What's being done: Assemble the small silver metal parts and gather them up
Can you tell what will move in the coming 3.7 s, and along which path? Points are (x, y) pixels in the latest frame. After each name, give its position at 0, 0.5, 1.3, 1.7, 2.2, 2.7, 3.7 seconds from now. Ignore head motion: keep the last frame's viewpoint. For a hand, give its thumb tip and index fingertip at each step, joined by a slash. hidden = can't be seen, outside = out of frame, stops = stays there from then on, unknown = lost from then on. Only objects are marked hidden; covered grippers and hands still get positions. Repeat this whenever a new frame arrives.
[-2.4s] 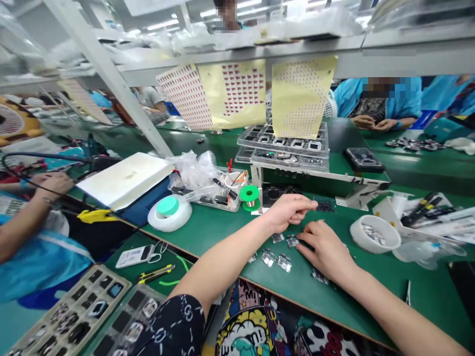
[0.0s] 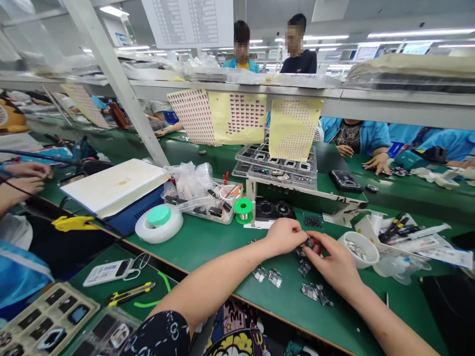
small silver metal part: (310, 241) (308, 244) (310, 246) (316, 236) (327, 229) (327, 234) (289, 258)
left hand: (303, 236)/(300, 241) (303, 238)/(298, 243) (304, 240)/(299, 245) (307, 234)/(304, 237) (303, 233)/(303, 232) (304, 237)/(307, 238) (289, 212)/(286, 213)
right hand: (307, 246)/(306, 236) (308, 247)/(306, 242) (308, 245)/(306, 242) (315, 239)/(312, 232) (323, 233)/(321, 227) (323, 233)/(321, 228) (293, 261)/(285, 253)

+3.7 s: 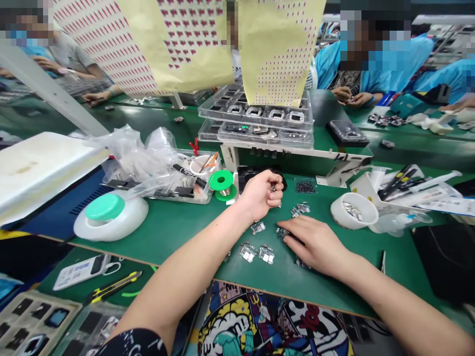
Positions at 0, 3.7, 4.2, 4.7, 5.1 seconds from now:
bunch of tiny dark components: (272, 187) (273, 184) (274, 184) (269, 180) (257, 172)
left hand: (280, 179)/(276, 181) (284, 166)/(277, 182) (285, 166)/(276, 182) (286, 162)/(273, 179) (275, 153)/(261, 171)

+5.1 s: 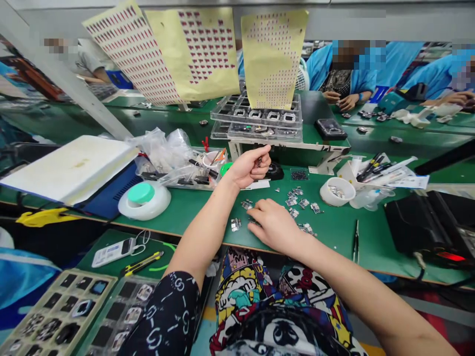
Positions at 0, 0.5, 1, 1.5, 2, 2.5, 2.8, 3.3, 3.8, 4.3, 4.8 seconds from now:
small silver metal part: (235, 224) (236, 226) (264, 204) (288, 188) (276, 187) (276, 184) (281, 180) (282, 182) (282, 185) (278, 186) (277, 185)
left hand: (272, 147)/(263, 161) (273, 164)/(262, 175) (281, 177)/(268, 184) (288, 182)/(278, 191) (284, 184)/(276, 188) (282, 185)/(278, 188) (279, 183)/(275, 186) (276, 187)/(276, 190) stops
right hand: (249, 224)/(250, 220) (234, 231)/(238, 221) (267, 210)/(264, 207) (281, 196)/(280, 192) unknown

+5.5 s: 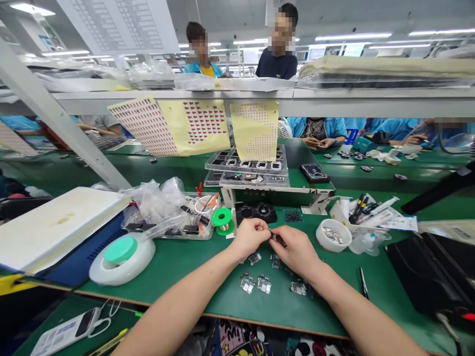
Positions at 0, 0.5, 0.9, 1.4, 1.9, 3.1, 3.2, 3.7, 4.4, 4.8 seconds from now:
small silver metal part: (272, 235) (273, 230) (273, 232) (281, 225) (271, 241) hidden hidden hidden hidden hidden
small silver metal part: (263, 284) (263, 284) (263, 284) (263, 284) (263, 284) (263, 284) (263, 284) (262, 275) (273, 238) (277, 229)
bunch of tiny dark components: hidden hidden hidden hidden hidden (248, 218) (249, 221) (251, 219) (258, 230) hidden
left hand: (268, 234)/(268, 235) (269, 233)/(267, 232) (268, 233)/(267, 233) (264, 224)/(257, 223) (262, 224)/(258, 223) (253, 217)/(253, 216) (255, 212)/(252, 217) (261, 211)/(255, 221) (271, 223)/(268, 228) (273, 230)/(270, 230)
right hand: (274, 237)/(271, 235) (274, 235)/(270, 228) (273, 235)/(270, 229) (279, 228)/(276, 222) (274, 243)/(264, 236) (265, 288)/(262, 270) (264, 299)/(262, 274) (268, 284)/(269, 277) (279, 238)/(277, 234) (281, 230)/(280, 226)

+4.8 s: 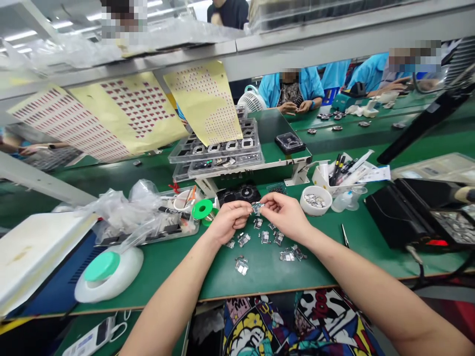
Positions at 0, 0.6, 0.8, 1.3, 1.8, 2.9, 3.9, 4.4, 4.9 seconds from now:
right hand: (261, 209)/(260, 206) (260, 213)/(258, 210) (257, 219)/(255, 212) (256, 221)/(255, 215) (256, 221)/(255, 218) (257, 219)/(253, 217) (257, 219)/(256, 215) stops

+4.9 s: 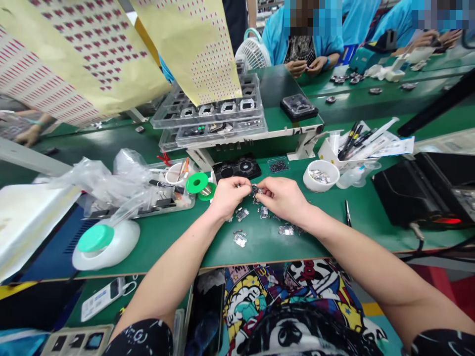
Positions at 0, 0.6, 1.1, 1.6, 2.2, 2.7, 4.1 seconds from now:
small silver metal part: (242, 214) (242, 214) (242, 214) (242, 215) (249, 194) (254, 186) (253, 188)
left hand: (252, 189)/(252, 188) (238, 179)/(231, 180) (236, 177)/(230, 176) (228, 176)/(229, 170) (245, 175)/(246, 175) (255, 185)/(250, 188) (254, 190)/(252, 186)
right hand: (258, 193)/(259, 191) (259, 192)/(254, 189) (248, 216)/(248, 215) (244, 216)/(244, 212) (252, 201)/(255, 196) (256, 191)/(258, 186) (255, 193)/(253, 191)

